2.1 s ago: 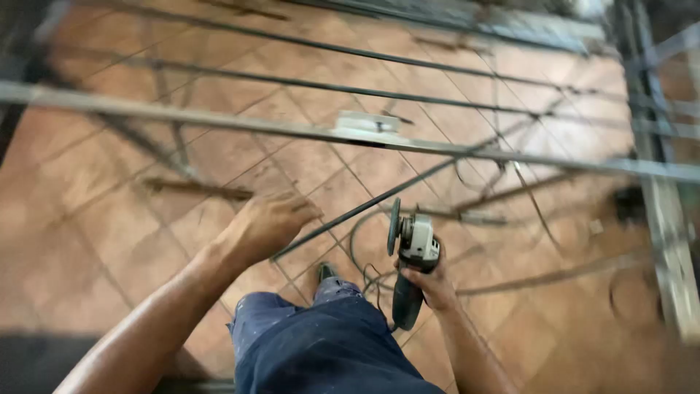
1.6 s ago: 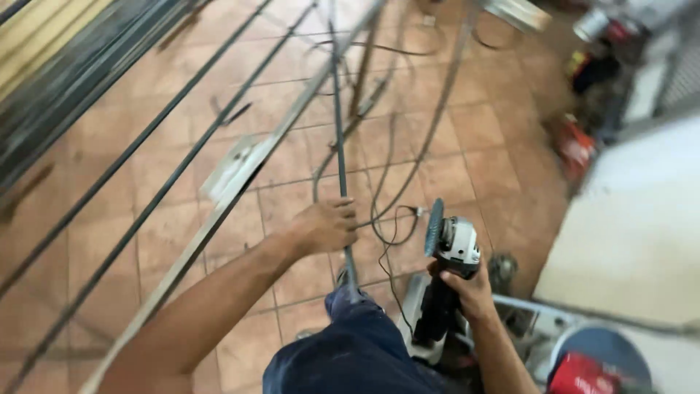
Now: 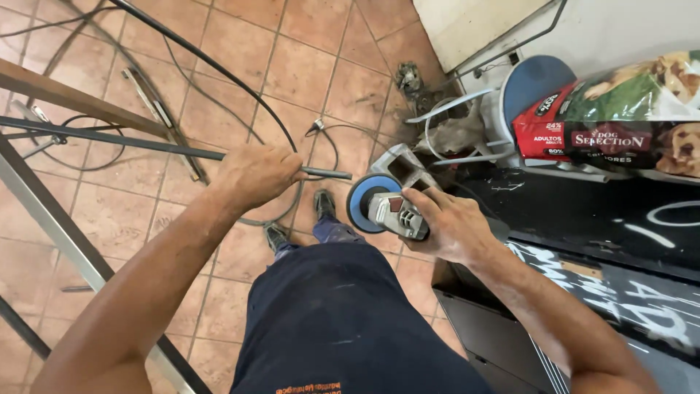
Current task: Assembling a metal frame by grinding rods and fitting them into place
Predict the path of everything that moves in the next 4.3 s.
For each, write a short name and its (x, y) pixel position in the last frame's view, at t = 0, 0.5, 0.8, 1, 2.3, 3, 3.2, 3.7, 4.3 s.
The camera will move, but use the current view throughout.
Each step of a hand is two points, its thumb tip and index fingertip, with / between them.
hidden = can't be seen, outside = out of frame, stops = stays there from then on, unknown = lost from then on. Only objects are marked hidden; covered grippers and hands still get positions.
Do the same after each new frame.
angle grinder with blue disc: (394, 213) (380, 206) (379, 212) (399, 187) (383, 211) (397, 185) (383, 211) (390, 212) (384, 210)
long dark steel rod: (153, 146) (148, 145) (142, 147) (148, 149) (150, 158) (146, 159) stops
left hand: (304, 173)/(289, 168) (302, 173)/(290, 166) (302, 174)/(288, 167) (302, 176)/(289, 167) (295, 184)/(287, 176) (295, 187)/(284, 179) (294, 187)/(288, 175) (303, 186)/(285, 179) (300, 186)/(288, 179)
right hand: (406, 237)/(404, 191) (390, 237)/(387, 182) (393, 239)/(386, 189) (412, 217)/(412, 165) (400, 240)/(389, 187) (413, 218)/(404, 161) (400, 241)/(390, 185) (408, 242)/(395, 185) (401, 241)/(389, 186)

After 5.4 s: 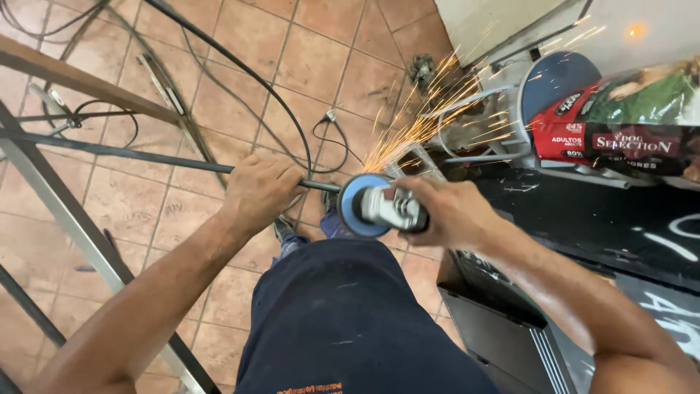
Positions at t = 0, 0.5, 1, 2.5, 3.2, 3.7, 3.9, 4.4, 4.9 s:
angle grinder with blue disc: (389, 208) (392, 209) (392, 211) (397, 211) (383, 216) (389, 211) (395, 217) (407, 220) (382, 211)
long dark steel rod: (153, 158) (152, 160) (153, 160) (144, 163) (152, 164) (144, 165) stops
right hand: (407, 240)/(393, 182) (405, 239)/(395, 181) (409, 242)/(398, 184) (420, 238)/(394, 181) (409, 246)/(385, 193) (414, 241)/(391, 185) (418, 246)/(392, 188) (432, 251)/(413, 198) (407, 243)/(385, 183)

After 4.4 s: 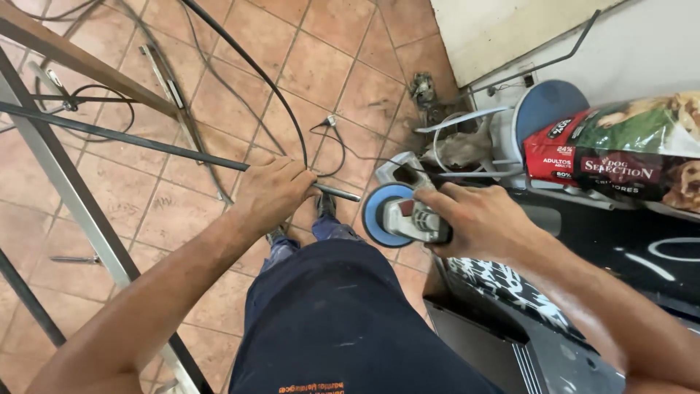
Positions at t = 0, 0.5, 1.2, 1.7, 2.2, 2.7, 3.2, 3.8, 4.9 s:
angle grinder with blue disc: (413, 219) (389, 209) (406, 216) (395, 214) (420, 223) (399, 219) (402, 217) (402, 221) (409, 223)
right hand: (436, 251)/(421, 198) (412, 242)/(394, 182) (428, 245)/(408, 191) (417, 243)/(396, 184) (444, 255)/(423, 197) (420, 248)/(397, 192) (422, 246)/(398, 187) (424, 249)/(404, 198) (431, 252)/(406, 195)

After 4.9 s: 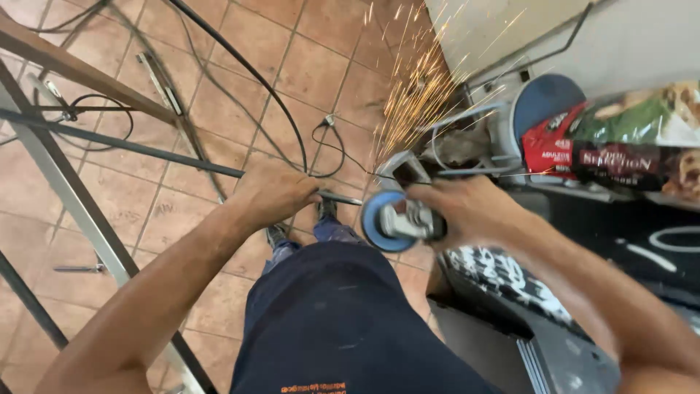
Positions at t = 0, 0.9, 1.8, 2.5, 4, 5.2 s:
angle grinder with blue disc: (409, 222) (403, 216) (509, 135) outside outside hidden
long dark steel rod: (159, 154) (142, 148) (288, 157) stops
left hand: (322, 196)/(307, 189) (314, 195)/(301, 191) (431, 152)/(422, 138) outside outside outside
right hand: (432, 250)/(405, 194) (426, 245)/(399, 188) (503, 133)/(520, 98) outside outside unknown

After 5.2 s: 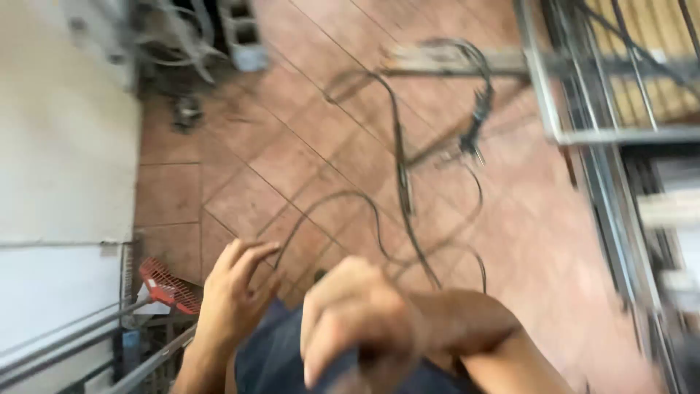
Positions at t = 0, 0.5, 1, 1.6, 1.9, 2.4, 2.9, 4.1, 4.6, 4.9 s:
left hand: (281, 274)/(279, 247) (320, 50)/(326, 45) outside outside outside outside outside outside outside outside
right hand: outside/(309, 379) (335, 14)/(339, 32) outside outside outside outside outside outside outside outside

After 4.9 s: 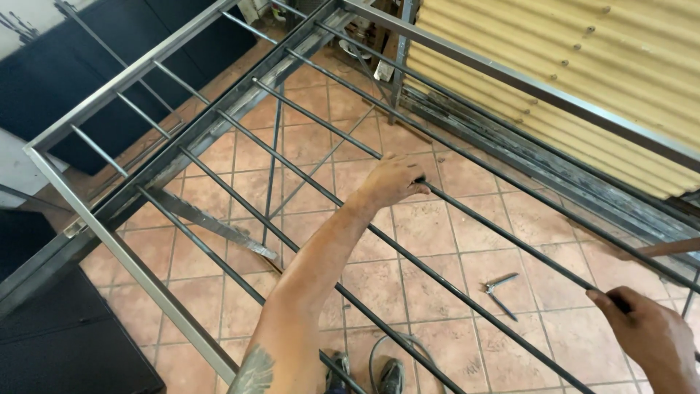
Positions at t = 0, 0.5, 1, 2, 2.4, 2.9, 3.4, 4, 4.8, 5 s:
long dark steel rod: (481, 219) (476, 216) (506, 249) (477, 244) (371, 181) (353, 146) (312, 115) (279, 92) hidden hidden
left hand: (429, 193)/(419, 181) (416, 186)/(412, 171) (489, 244)/(478, 230) (406, 301)/(405, 290) (246, 220)/(244, 213) (247, 89)/(235, 86) (248, 92)/(243, 95) (240, 87)/(224, 67) outside outside
right hand: (590, 291)/(608, 312) (569, 278)/(590, 300) (587, 314)/(603, 312) (530, 276)/(538, 273) (393, 204)/(410, 195) (388, 173)/(402, 182) (350, 147)/(363, 157) (303, 112)/(319, 126) outside outside

